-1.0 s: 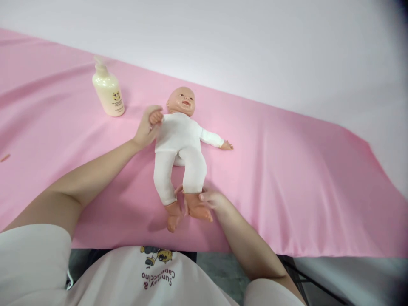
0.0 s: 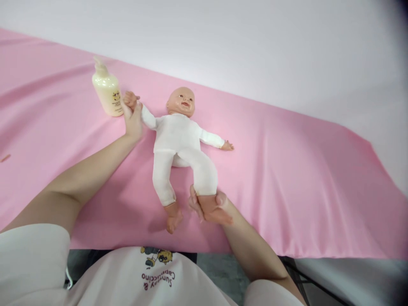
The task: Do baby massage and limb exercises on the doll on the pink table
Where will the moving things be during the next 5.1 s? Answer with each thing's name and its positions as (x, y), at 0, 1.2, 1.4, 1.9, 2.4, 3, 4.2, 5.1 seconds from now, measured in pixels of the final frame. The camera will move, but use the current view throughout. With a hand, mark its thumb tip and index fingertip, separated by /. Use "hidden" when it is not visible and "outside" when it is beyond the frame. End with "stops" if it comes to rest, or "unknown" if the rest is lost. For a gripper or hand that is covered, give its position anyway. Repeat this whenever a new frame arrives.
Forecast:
left hand: (138, 103)/(132, 96) (136, 90)/(128, 89) (134, 93)/(127, 94) (128, 110)/(123, 111) (123, 119)/(125, 113) (156, 181)/(168, 162) (163, 204)/(182, 173) (141, 139)/(157, 159)
right hand: (218, 201)/(193, 201) (203, 206)/(189, 198) (199, 201)/(189, 197) (192, 170)/(187, 169) (200, 160)/(198, 158) (214, 130)/(212, 129) (202, 131)/(209, 123) (199, 132)/(206, 122)

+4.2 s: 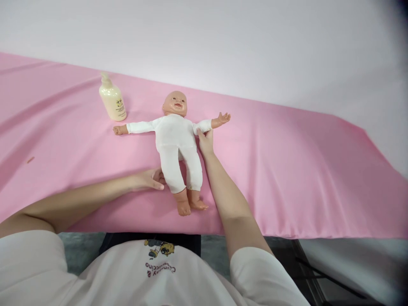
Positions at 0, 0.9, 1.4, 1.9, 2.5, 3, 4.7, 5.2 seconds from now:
left hand: (164, 190)/(180, 166) (143, 137)/(157, 154) (148, 139)/(161, 149) (150, 140)/(162, 151) (152, 176)/(164, 185) (151, 144)/(162, 156) (156, 151)/(161, 169) (160, 157)/(164, 169)
right hand: (197, 129)/(203, 122) (194, 130)/(200, 120) (189, 136)/(185, 128) (187, 134)/(179, 127) (215, 126)/(216, 124) (201, 126)/(205, 120) (193, 129)/(197, 124) (189, 133)/(192, 126)

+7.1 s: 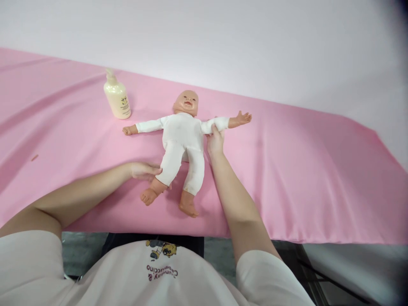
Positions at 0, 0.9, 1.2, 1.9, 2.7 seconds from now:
left hand: (161, 171)/(172, 180) (160, 160)/(174, 174) (160, 155)/(167, 169) (150, 193)/(170, 190) (165, 158)/(170, 151)
right hand: (213, 123)/(214, 118) (202, 126)/(204, 119) (193, 136)/(186, 128) (209, 126)/(216, 117) (193, 138)/(186, 129)

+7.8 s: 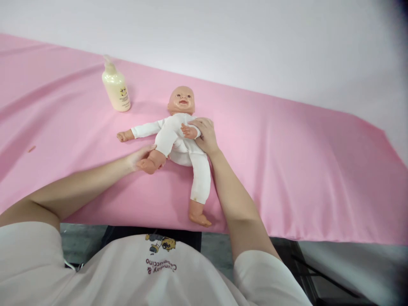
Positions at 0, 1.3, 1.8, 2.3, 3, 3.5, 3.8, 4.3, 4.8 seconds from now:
left hand: (158, 146)/(166, 155) (158, 141)/(166, 156) (154, 168)/(167, 175) (154, 177)/(165, 179) (159, 145)/(167, 155) (157, 159)/(167, 164) (157, 171)/(172, 171) (164, 169)/(176, 161) (165, 147)/(166, 151)
right hand: (190, 133)/(187, 125) (188, 132)/(185, 121) (202, 123)/(209, 111) (223, 120)/(219, 119) (188, 132)/(186, 123) (201, 124)/(206, 112) (232, 116)/(229, 114) (234, 124)/(236, 123) (235, 121)/(232, 121)

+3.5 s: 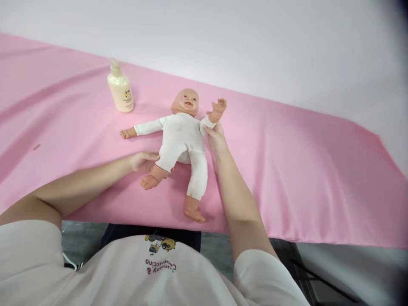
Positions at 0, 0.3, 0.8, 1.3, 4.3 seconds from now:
left hand: (159, 159)/(168, 164) (159, 170)/(174, 171) (166, 168)/(178, 161) (168, 147)/(168, 151) (227, 117)/(230, 118)
right hand: (202, 125)/(207, 114) (232, 118)/(230, 116) (235, 127)/(237, 126) (235, 123)/(232, 123) (226, 121)/(222, 114)

